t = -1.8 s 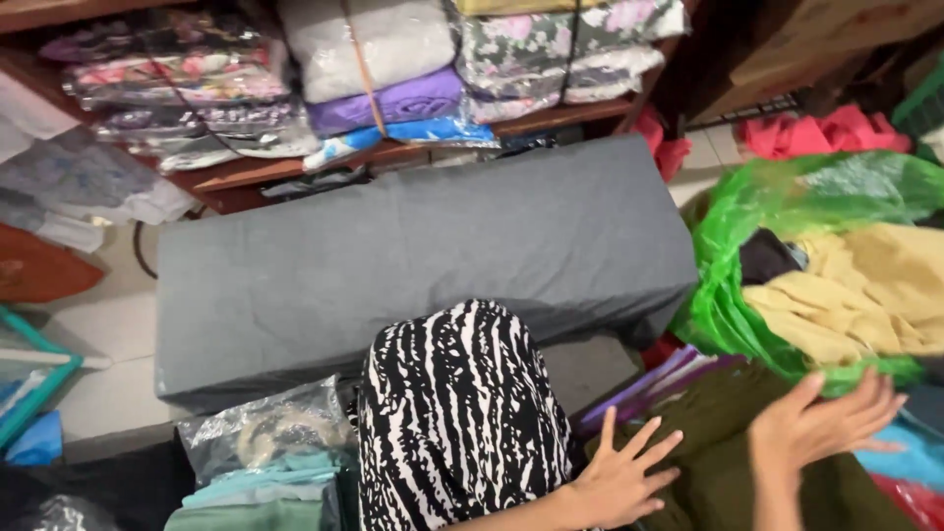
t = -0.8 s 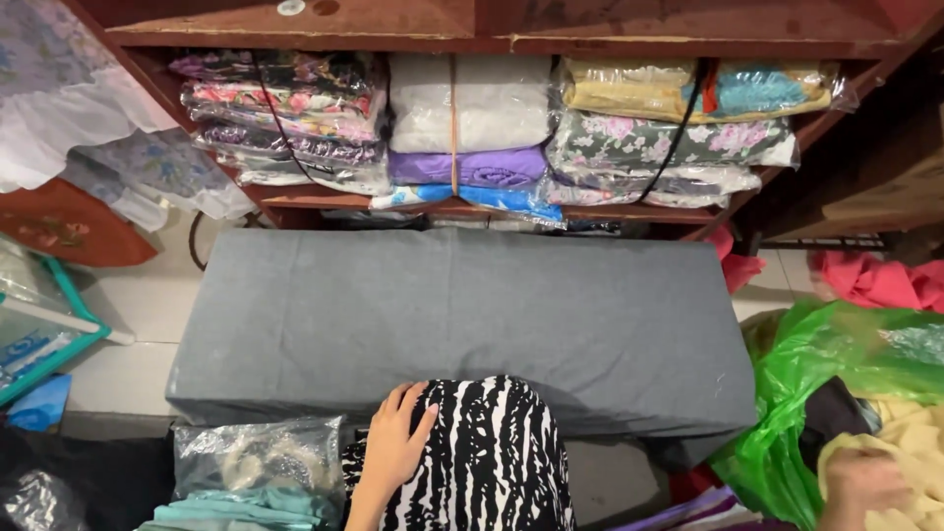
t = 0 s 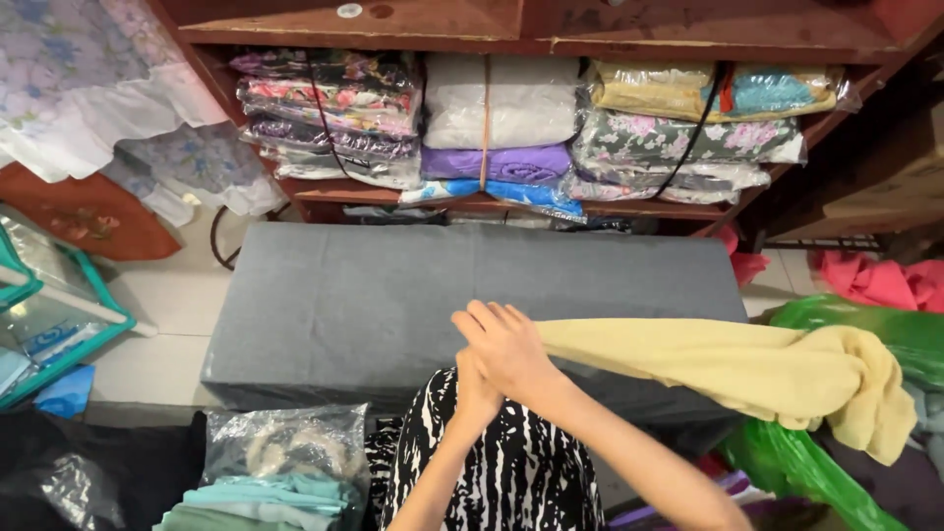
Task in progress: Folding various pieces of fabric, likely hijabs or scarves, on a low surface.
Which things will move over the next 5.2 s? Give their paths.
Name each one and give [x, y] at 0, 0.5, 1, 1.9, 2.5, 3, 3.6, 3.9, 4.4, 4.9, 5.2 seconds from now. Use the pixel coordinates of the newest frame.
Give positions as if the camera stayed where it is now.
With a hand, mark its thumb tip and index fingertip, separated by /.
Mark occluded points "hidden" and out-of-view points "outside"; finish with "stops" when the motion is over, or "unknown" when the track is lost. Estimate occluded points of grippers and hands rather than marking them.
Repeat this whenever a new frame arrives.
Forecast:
pale yellow scarf: [752, 366] [685, 381] [544, 335] [585, 322] [578, 325] [513, 328] [513, 293] [514, 296] [537, 330] [544, 323] [540, 331]
left hand: [504, 355]/[509, 352] [362, 289]/[387, 297] [133, 298]/[156, 287] [431, 336]/[424, 353] [357, 292]/[387, 308] [184, 256]/[227, 259] [149, 280]/[178, 265] [172, 267]/[183, 246] [347, 353]/[334, 327] [268, 318]/[272, 307] [343, 347]/[313, 326]
right hand: [476, 322]/[455, 314] [565, 351]/[557, 325] [703, 315]/[701, 276] [413, 388]/[434, 351] [427, 364]/[429, 350] [562, 295]/[556, 272] [738, 205]/[729, 172] [761, 207]/[742, 179] [704, 265]/[701, 254] [755, 234]/[745, 226] [669, 292]/[715, 246]

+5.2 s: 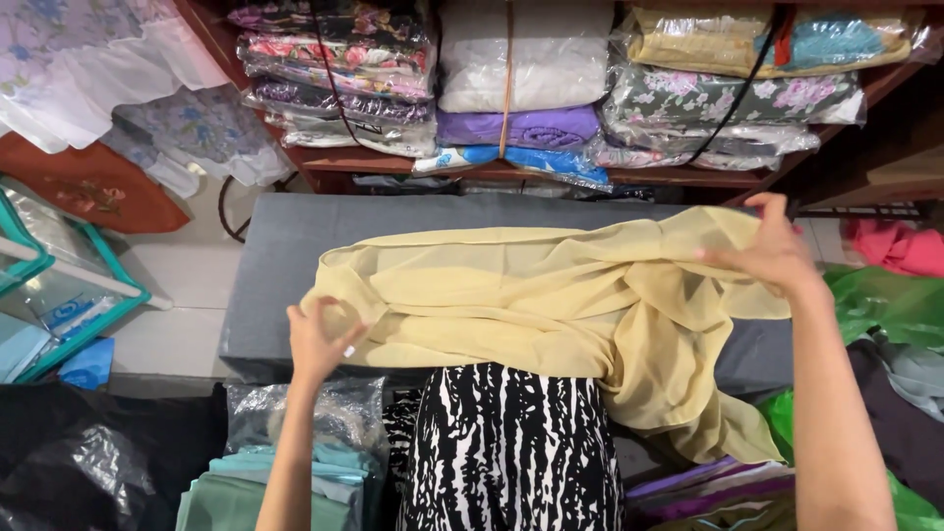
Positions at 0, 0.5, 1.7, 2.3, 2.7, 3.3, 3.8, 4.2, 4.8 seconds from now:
pale yellow scarf: [568, 302] [564, 294] [572, 301] [555, 301] [548, 309] [549, 301] [557, 295] [548, 304] [570, 301]
left hand: [363, 320]/[333, 300] [361, 311]/[343, 310] [342, 306]/[328, 299] [464, 295]/[477, 292] [507, 293]/[513, 320] [510, 317]/[515, 276] [518, 296]/[520, 291] [521, 298]/[517, 297] [508, 298]/[510, 289]
right hand: [705, 259]/[757, 207] [752, 288]/[747, 272] [759, 249]/[748, 202] [606, 247]/[624, 215] [521, 289]/[530, 271] [523, 286]/[524, 278] [519, 298]/[519, 290] [553, 284]/[553, 281] [500, 315]/[520, 295]

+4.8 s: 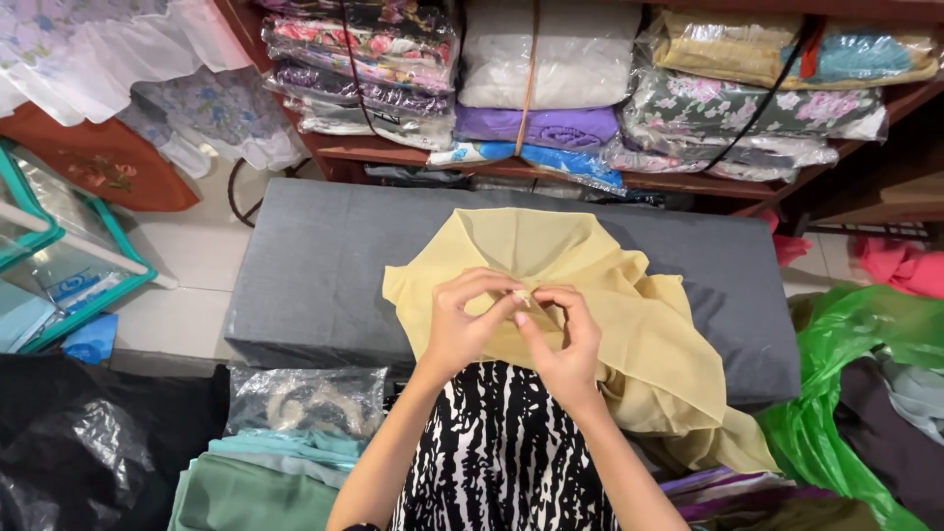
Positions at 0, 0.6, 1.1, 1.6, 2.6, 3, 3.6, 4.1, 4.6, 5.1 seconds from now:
pale yellow scarf: [583, 302] [558, 293] [517, 286] [475, 268] [507, 261] [498, 274] [497, 276] [508, 285] [486, 301] [514, 306]
left hand: [520, 297]/[523, 288] [380, 162]/[378, 159] [207, 83]/[206, 79] [121, 63]/[123, 62] [90, 83]/[81, 88] [28, 124]/[24, 121] [43, 152]/[39, 154] [11, 191]/[9, 185] unknown
right hand: [512, 314]/[532, 295] [484, 346]/[504, 324] [495, 349]/[500, 333] [577, 295]/[580, 297] [792, 295]/[796, 276] [707, 309]/[722, 309] [748, 315]/[766, 298] [791, 320]/[807, 317] [797, 325]/[811, 329] [818, 257]/[820, 250]

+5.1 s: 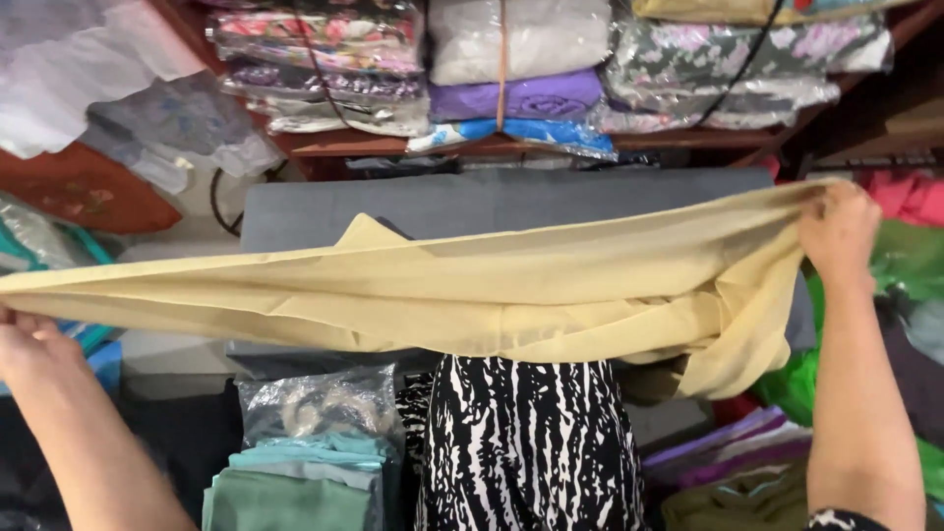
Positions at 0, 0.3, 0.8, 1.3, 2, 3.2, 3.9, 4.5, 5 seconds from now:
pale yellow scarf: [509, 288] [533, 298] [551, 289] [546, 291] [542, 287] [534, 287] [530, 297] [532, 292] [525, 288]
left hand: outside [181, 247]/[172, 243] [525, 375]/[527, 374] [489, 331]/[492, 339] [327, 276]/[333, 276] [563, 318]/[565, 329] [482, 271]/[481, 275] [503, 285]/[509, 282] [544, 302]/[547, 303]
right hand: [821, 202]/[823, 194] [781, 193]/[784, 188] [768, 243]/[746, 234] [675, 336]/[676, 321] [735, 252]/[736, 250] [612, 298]/[564, 269] [651, 286]/[643, 280] [611, 254]/[607, 247] [567, 261]/[562, 262]

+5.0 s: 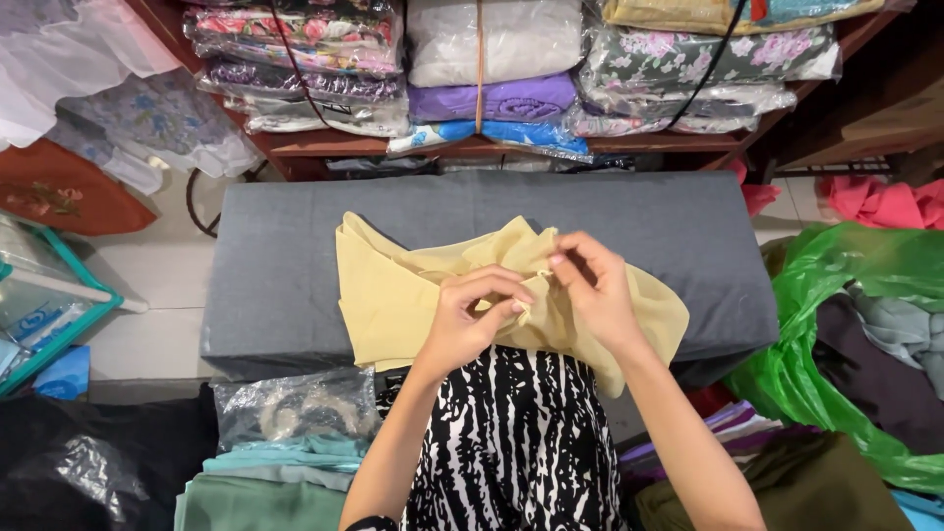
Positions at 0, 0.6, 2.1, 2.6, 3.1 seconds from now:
left hand: [528, 302]/[531, 302] [538, 300]/[541, 300] [453, 281]/[455, 282] [454, 281]/[456, 282] [509, 276]/[516, 274]
right hand: [550, 261]/[545, 262] [537, 287]/[547, 308] unknown

